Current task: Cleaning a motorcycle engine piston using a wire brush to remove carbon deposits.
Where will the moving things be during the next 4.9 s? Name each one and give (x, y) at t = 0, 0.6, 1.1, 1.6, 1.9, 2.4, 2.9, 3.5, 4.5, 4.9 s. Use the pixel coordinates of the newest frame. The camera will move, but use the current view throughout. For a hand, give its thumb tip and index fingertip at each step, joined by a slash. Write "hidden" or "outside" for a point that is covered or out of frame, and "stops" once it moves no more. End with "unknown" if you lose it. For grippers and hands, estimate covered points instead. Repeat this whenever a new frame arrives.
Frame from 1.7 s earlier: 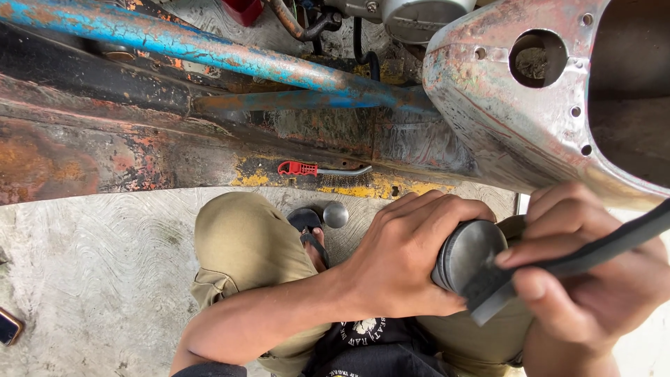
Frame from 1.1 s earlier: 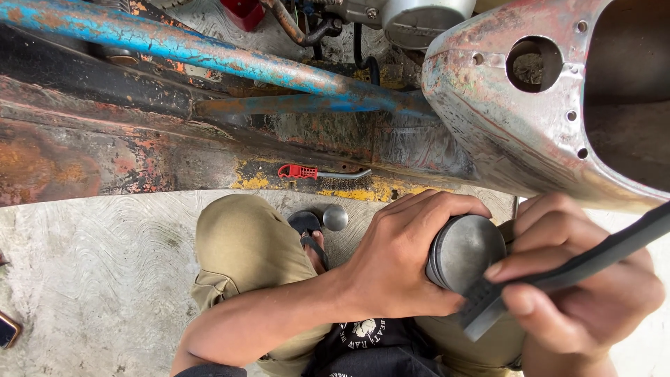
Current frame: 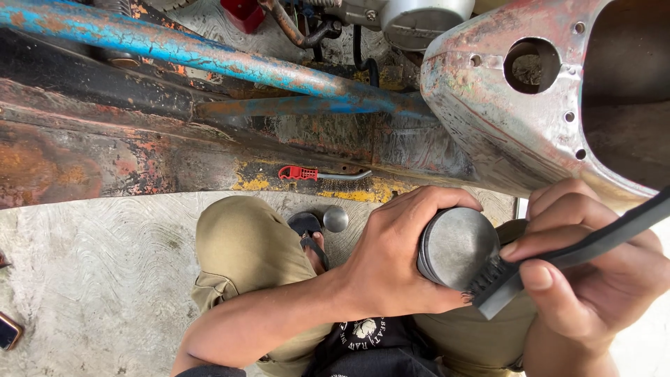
dark gray wire brush: (581, 253) (579, 257) (578, 263) (576, 264) (570, 274) (577, 255) (573, 266) (569, 267) (568, 262) (568, 258)
right hand: (534, 268)/(511, 244) (532, 272)/(509, 246) (519, 290)/(495, 262) (526, 288)/(503, 255) (508, 299)/(490, 270) (528, 277)/(504, 246) (520, 289)/(498, 258) (509, 296)/(488, 266) (504, 293)/(488, 265) (508, 286)/(491, 257)

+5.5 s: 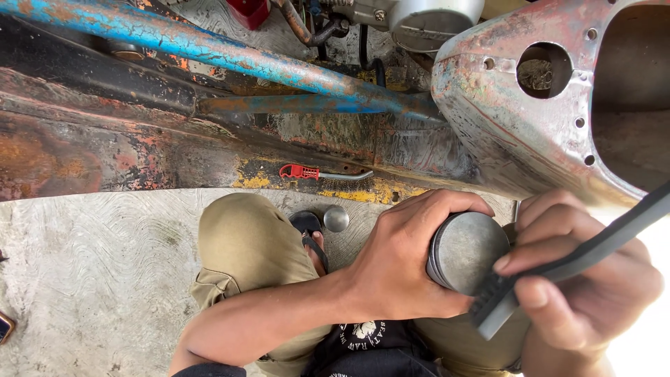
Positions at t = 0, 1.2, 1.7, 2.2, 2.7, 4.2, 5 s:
silver metal piston: (468, 253) (469, 251) (467, 248) (460, 250) (458, 241) (452, 238) (462, 252)
dark gray wire brush: (584, 256) (598, 243) (585, 260) (623, 220) (629, 206) (608, 231) (630, 211)
left hand: (476, 291)/(483, 212) (488, 290)/(484, 210) (483, 284)/(481, 206) (486, 289)/(477, 208) (504, 279)/(482, 205) (469, 272)/(467, 193) (497, 329)/(501, 227)
right hand: (530, 288)/(506, 259) (545, 267)/(524, 245) (532, 284)/(511, 255) (533, 259)/(507, 242) (512, 252)/(502, 240) (529, 274)/(503, 250) (589, 229)/(539, 218)

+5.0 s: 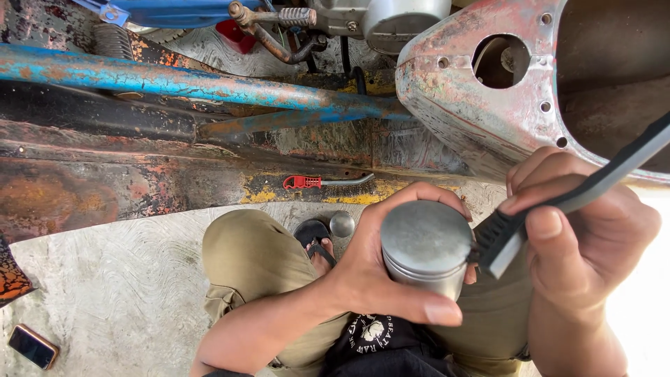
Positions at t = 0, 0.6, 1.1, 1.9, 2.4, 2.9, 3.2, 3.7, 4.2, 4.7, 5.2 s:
silver metal piston: (425, 247) (410, 247) (402, 234) (369, 219) (364, 212) (363, 211) (366, 210) (389, 206) (405, 210) (405, 210) (394, 198)
dark gray wire brush: (586, 192) (563, 199) (533, 222) (528, 235) (530, 228) (544, 222) (543, 218) (567, 206) (565, 212) (552, 227) (563, 218)
left hand: (453, 319)/(466, 219) (416, 230)/(442, 202) (406, 208)/(431, 185) (403, 238)/(383, 180) (397, 226)/(375, 173) (393, 216)/(374, 172) (393, 214)/(376, 172) (390, 211)/(404, 158) (400, 196)/(401, 174) (402, 195)/(396, 175) (377, 166)/(420, 188)
right hand: (546, 214)/(508, 207) (500, 229)/(479, 218) (454, 271)/(447, 249) (446, 258)/(444, 235) (457, 246)/(453, 221) (488, 220)/(483, 199) (486, 218)/(478, 197) (538, 214)/(513, 201) (528, 222)/(502, 209) (506, 238)/(489, 211) (527, 219)/(514, 195)

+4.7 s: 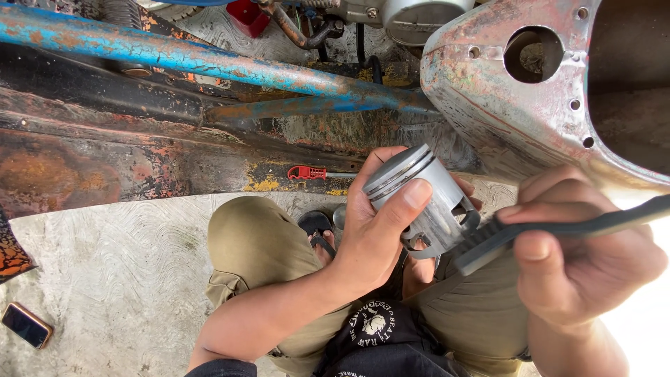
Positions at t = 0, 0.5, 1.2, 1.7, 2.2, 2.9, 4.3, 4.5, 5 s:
silver metal piston: (425, 204) (415, 191) (415, 192) (441, 185) (428, 186) (417, 187) (403, 180) (412, 193) (401, 182)
dark gray wire brush: (581, 228) (591, 220) (581, 227) (591, 224) (585, 236) (553, 278) (547, 293) (535, 303) (562, 258)
left hand: (425, 188)/(416, 168) (401, 157)/(442, 182) (404, 154)/(446, 179) (408, 165)/(436, 160) (404, 159)/(444, 165) (391, 160)/(438, 164) (381, 145)/(423, 157) (398, 158)/(435, 171) (376, 141)/(411, 155)
right hand: (533, 237)/(511, 209) (553, 219)/(537, 195) (535, 225)/(522, 205) (554, 224)/(540, 200) (527, 229)/(524, 199) (460, 237)/(481, 237) (492, 268)/(472, 255) (458, 251)/(439, 250) (510, 240)/(507, 241)

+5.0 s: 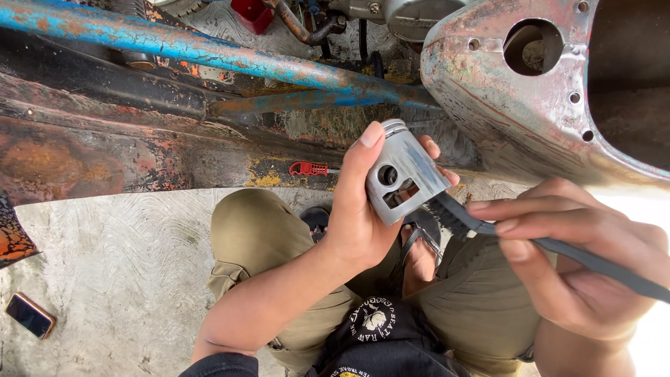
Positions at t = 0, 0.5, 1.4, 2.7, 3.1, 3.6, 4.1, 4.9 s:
silver metal piston: (401, 173) (428, 163) (418, 178) (445, 192) (441, 199) (432, 200) stops
dark gray wire brush: (560, 248) (567, 234) (561, 251) (618, 222) (621, 221) (580, 256) (577, 261) (587, 262)
left hand: (376, 131)/(411, 147) (394, 141)/(437, 123) (405, 142)/(438, 160) (443, 178)/(458, 150) (448, 179)/(470, 165) (465, 194)/(449, 170) (469, 201)/(452, 168) (467, 202)/(452, 172)
right hand: (508, 230)/(505, 232) (563, 237)/(570, 223) (557, 255)/(570, 248) outside/(647, 229) (638, 233)/(608, 207) (569, 269)/(602, 251) (561, 276)/(599, 256) (581, 276)/(617, 258)

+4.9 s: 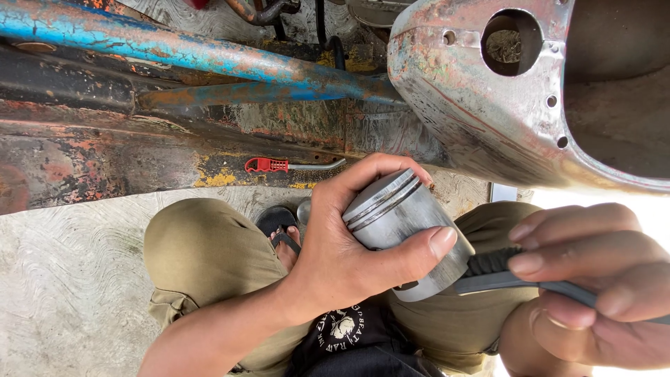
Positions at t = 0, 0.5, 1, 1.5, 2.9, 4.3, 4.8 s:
silver metal piston: (408, 232) (411, 235) (413, 235) (410, 237) (414, 240) stops
dark gray wire brush: (574, 292) (570, 289) (576, 294) (597, 287) (594, 286) (573, 300) (605, 287)
left hand: (450, 232)/(430, 191) (452, 235)/(431, 192) (455, 236)/(431, 193) (455, 241)/(429, 191) (457, 245)/(435, 198) (458, 247)/(434, 201) (464, 253)/(437, 203)
right hand: (566, 305)/(608, 292) (558, 296)/(593, 292) (582, 311)/(616, 296) (620, 316)/(614, 278) (625, 315)/(603, 310) (580, 321)/(601, 301) (658, 328)/(600, 283)

